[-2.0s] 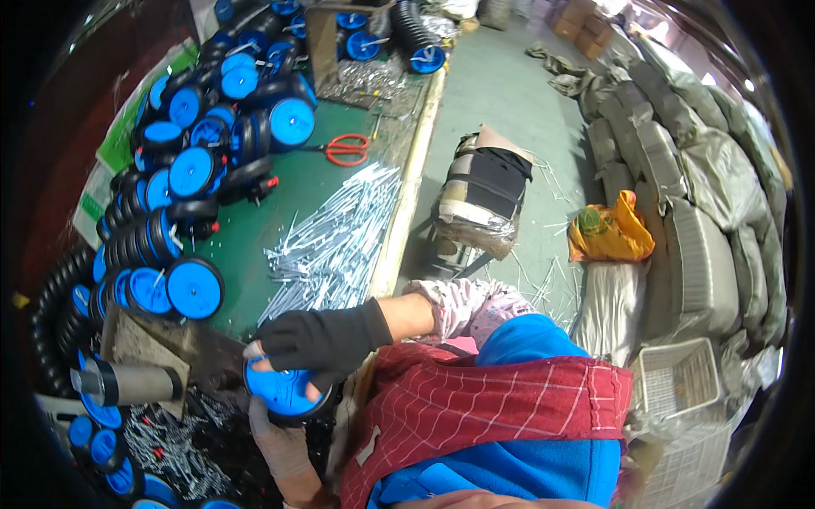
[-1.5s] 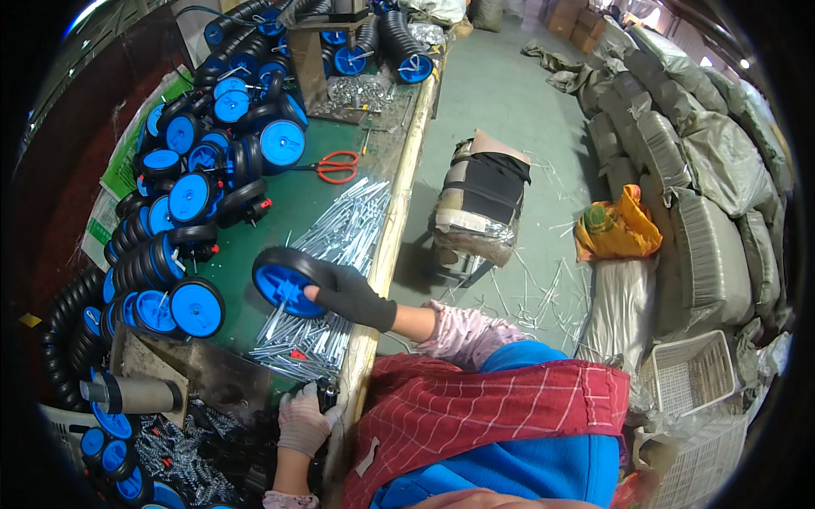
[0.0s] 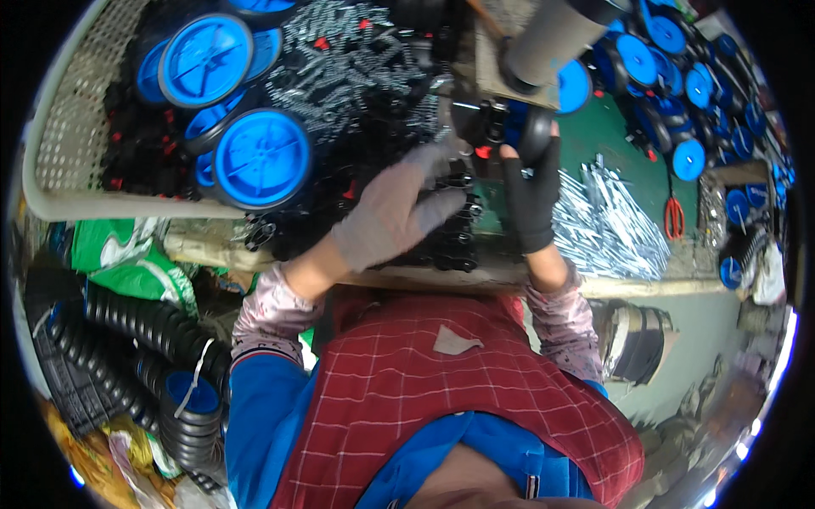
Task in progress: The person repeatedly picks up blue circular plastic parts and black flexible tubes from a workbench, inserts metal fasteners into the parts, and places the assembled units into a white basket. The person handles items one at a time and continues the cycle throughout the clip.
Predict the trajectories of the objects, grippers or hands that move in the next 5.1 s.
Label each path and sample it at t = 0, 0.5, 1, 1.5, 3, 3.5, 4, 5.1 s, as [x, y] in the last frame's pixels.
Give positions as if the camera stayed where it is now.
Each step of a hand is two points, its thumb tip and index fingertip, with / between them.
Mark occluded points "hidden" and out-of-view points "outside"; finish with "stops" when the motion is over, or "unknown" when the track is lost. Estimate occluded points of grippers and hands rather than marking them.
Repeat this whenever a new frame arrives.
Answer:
blue wheel with black tire: [530, 132] [629, 88] hidden hidden hidden hidden hidden hidden
blue wheel with black tire: [261, 158] [269, 145] [465, 164] [490, 189] [555, 125] [555, 139] [539, 119] hidden
silver axle rod: hidden hidden [541, 164] hidden [553, 127] [519, 123] [482, 110] hidden
black plastic bracket with red tab: [489, 127] [605, 84] hidden hidden hidden hidden hidden hidden
black plastic bracket with red tab: hidden hidden hidden hidden [530, 199] [482, 121] [498, 130] hidden
left hand: [457, 197]/[456, 156] [267, 189]/[271, 166] [433, 166]/[425, 138] [488, 210]/[470, 168] [532, 232]/[525, 182] [500, 130]/[483, 128] [391, 135]/[376, 100] [320, 61]/[307, 44]
right hand: [507, 147]/[555, 114] [660, 92]/[645, 83] [540, 168]/[547, 164] [516, 204]/[512, 199] [581, 150]/[563, 130] [547, 151]/[557, 140] [528, 134]/[555, 113] [572, 166]/[574, 160]

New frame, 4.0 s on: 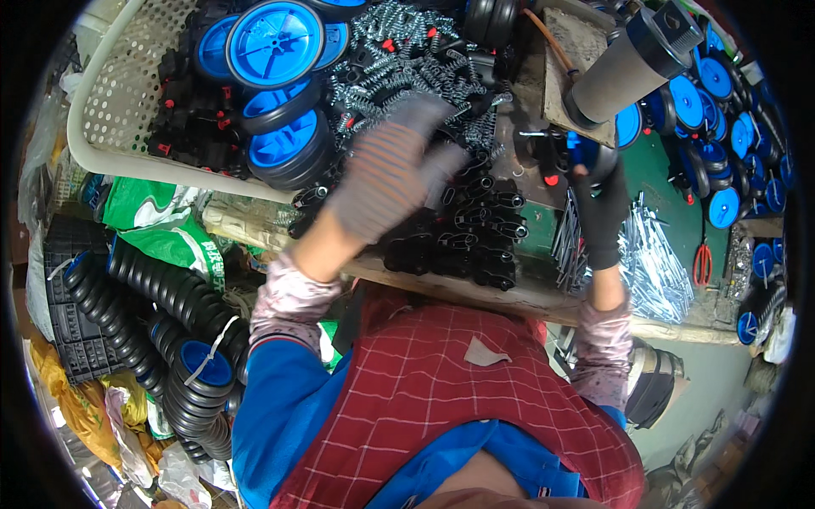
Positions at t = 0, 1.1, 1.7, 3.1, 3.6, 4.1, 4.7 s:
blue wheel with black tire: hidden [384, 28] [500, 213] [603, 170] [581, 160] hidden hidden
blue wheel with black tire: hidden [391, 56] [391, 56] [391, 56] [391, 56] [376, 48] [541, 197]
silver axle rod: hidden [602, 178] hidden [578, 148] [529, 126] hidden hidden
black plastic bracket with red tab: hidden hidden hidden [536, 144] [542, 152] [655, 123] hidden
left hand: [453, 146]/[442, 110] [388, 63]/[377, 43] [491, 182]/[498, 176] [555, 154]/[541, 150] [534, 157]/[523, 143] [377, 83]/[386, 52] [505, 185]/[499, 157]
right hand: [579, 164]/[606, 146] [614, 201]/[617, 195] [508, 239]/[504, 180] [603, 186]/[609, 178] [562, 168]/[602, 141] [666, 135]/[660, 124] [570, 215]/[572, 203]

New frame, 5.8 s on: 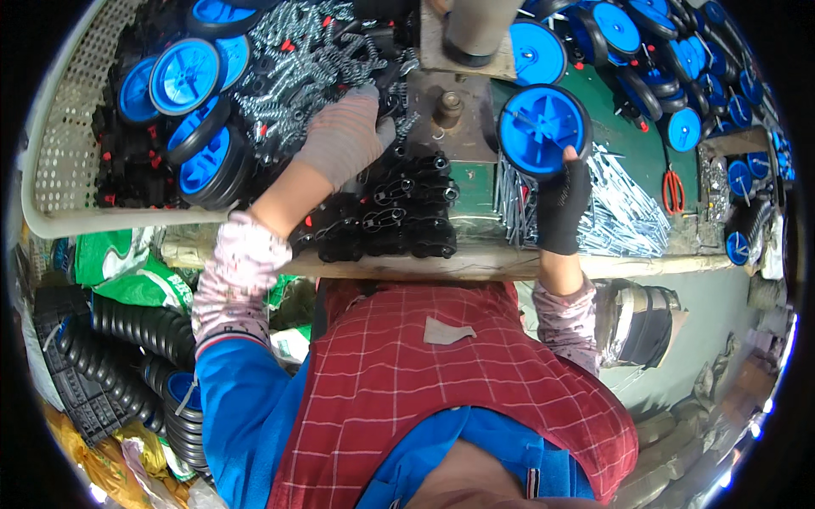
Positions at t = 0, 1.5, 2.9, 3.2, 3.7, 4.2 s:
blue wheel with black tire: [544, 130] [560, 89] hidden hidden hidden hidden
blue wheel with black tire: [197, 125] [206, 125] [489, 181] [543, 203] [548, 146] [535, 103]
silver axle rod: hidden hidden hidden [517, 253] [543, 151] [532, 104]
black plastic bracket with red tab: [379, 102] [524, 85] hidden hidden hidden hidden
black plastic bracket with red tab: hidden hidden hidden hidden [339, 143] [502, 186]
left hand: [394, 126]/[376, 106] [215, 141]/[197, 115] [432, 234]/[434, 193] [412, 258]/[425, 221] [345, 190]/[349, 159] [509, 215]/[506, 181]
right hand: [553, 155]/[562, 135] [582, 60]/[579, 62] [427, 282]/[429, 202] [562, 225]/[574, 189] [560, 169]/[568, 150] [557, 124]/[545, 113]

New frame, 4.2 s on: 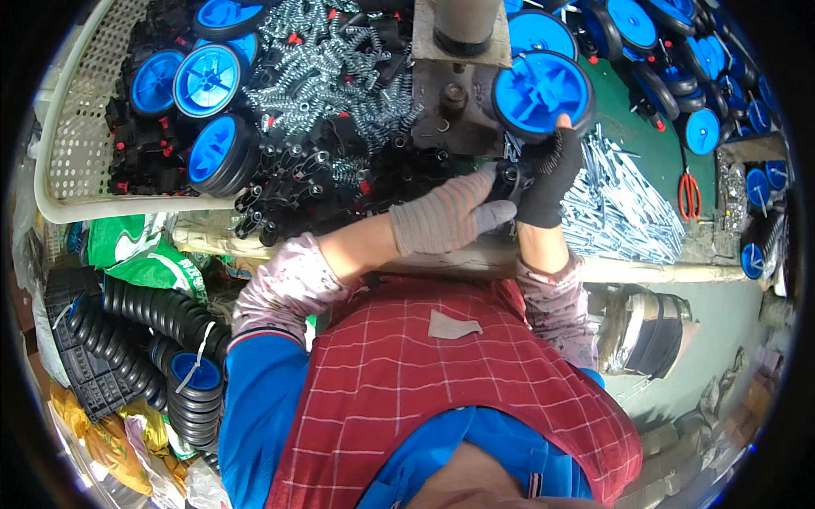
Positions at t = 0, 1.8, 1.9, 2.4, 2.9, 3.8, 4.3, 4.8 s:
blue wheel with black tire: [216, 151] [212, 125] [221, 106] [401, 149] [532, 135] [539, 105] [503, 95] [619, 46]
blue wheel with black tire: [239, 165] [239, 165] [239, 165] [239, 165] [239, 165] [239, 165] [239, 165] [229, 144]
silver axle rod: hidden [563, 139] [547, 118] [529, 136] [505, 160] [499, 88] [439, 74] hidden
black plastic bracket with red tab: hidden hidden hidden hidden [395, 147] [452, 93] [452, 100] [590, 42]
left hand: [510, 211]/[510, 175] [225, 143]/[197, 138] [227, 129]/[190, 119] [383, 148]/[387, 125] [399, 159]/[380, 134] [472, 96]/[458, 97] [376, 146]/[374, 115] [231, 163]/[211, 150]
right hand: [566, 118]/[554, 106] [563, 138]/[564, 134] [561, 128]/[563, 122] [436, 186]/[416, 128] [553, 159]/[562, 136] [537, 117]/[546, 109] [477, 116]/[525, 75] [632, 64]/[625, 54]

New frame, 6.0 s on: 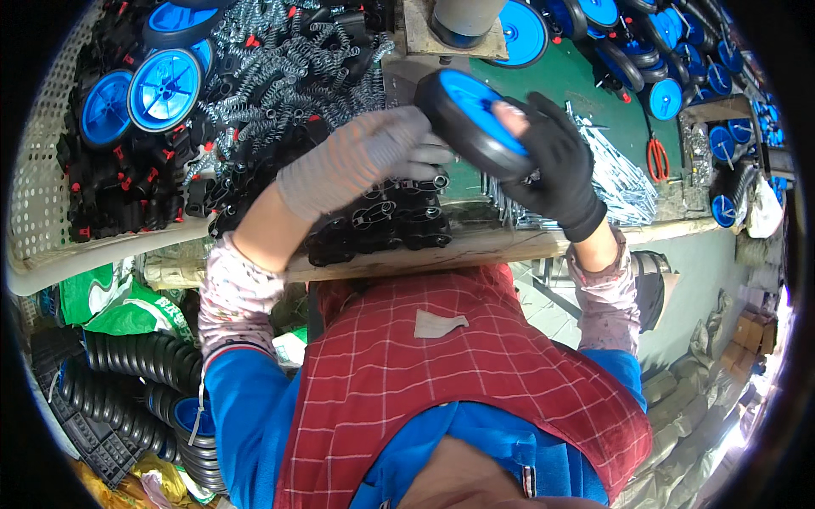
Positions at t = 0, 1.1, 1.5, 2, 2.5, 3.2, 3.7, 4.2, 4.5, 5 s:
blue wheel with black tire: [475, 122] [515, 91] [484, 85] [598, 32] hidden hidden hidden hidden hidden hidden
blue wheel with black tire: [164, 89] [164, 89] [164, 89] [164, 88] [408, 132] [463, 127] [533, 111] [513, 89] [482, 88] [596, 18]
silver axle rod: hidden [473, 81] [412, 75] hidden hidden hidden hidden hidden hidden hidden
silver axle rod: hidden hidden hidden hidden [502, 107] [515, 107] [524, 108] [469, 79] [413, 75] hidden
black plastic bracket with red tab: hidden [432, 86] [436, 91] [563, 25] hidden hidden hidden hidden hidden hidden
black plastic bracket with red tab: hidden hidden hidden hidden hidden hidden [438, 132] [435, 88] [437, 91] hidden
left hand: [414, 120]/[437, 122] [455, 91]/[438, 97] [396, 107]/[387, 89] [175, 118]/[169, 108] [352, 118]/[348, 100] [419, 119]/[446, 118] [433, 167]/[423, 127] [457, 91]/[445, 101] [412, 94]/[405, 90] [171, 43]/[171, 27]
right hand: [494, 175]/[503, 109] [515, 101]/[521, 89] [459, 106]/[503, 60] [583, 33]/[579, 30] [497, 114]/[505, 113] [477, 187]/[477, 114] [547, 128]/[548, 119] [502, 103]/[515, 87] [463, 108]/[504, 63] [619, 27]/[606, 25]

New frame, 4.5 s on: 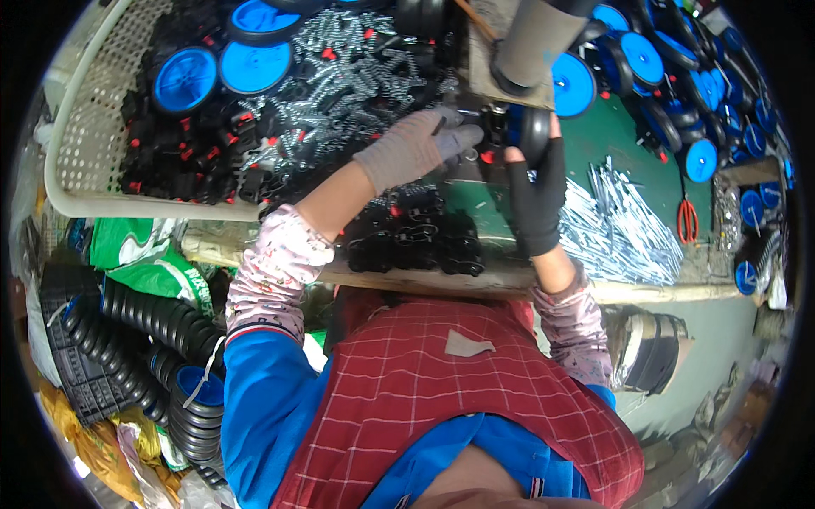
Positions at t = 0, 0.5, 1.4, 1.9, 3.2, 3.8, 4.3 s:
blue wheel with black tire: [530, 134] [641, 77] hidden hidden hidden hidden hidden
blue wheel with black tire: [265, 20] [267, 19] [492, 178] [491, 188] [542, 134] [558, 142] [527, 134]
silver axle rod: hidden hidden [511, 178] hidden [539, 130] [533, 124] [469, 111]
black plastic bracket with red tab: hidden hidden hidden hidden [489, 163] [484, 126] [493, 128]
left hand: [468, 131]/[462, 125] [252, 37]/[254, 21] [466, 169]/[468, 151] [461, 161]/[478, 154] [475, 186]/[483, 152] [493, 141]/[483, 138] [483, 149]/[482, 143]
right hand: [511, 150]/[552, 113] [659, 86]/[649, 83] [542, 192]/[539, 177] [495, 215]/[489, 166] [577, 156]/[557, 132] [565, 156]/[567, 145] [504, 152]/[551, 116]

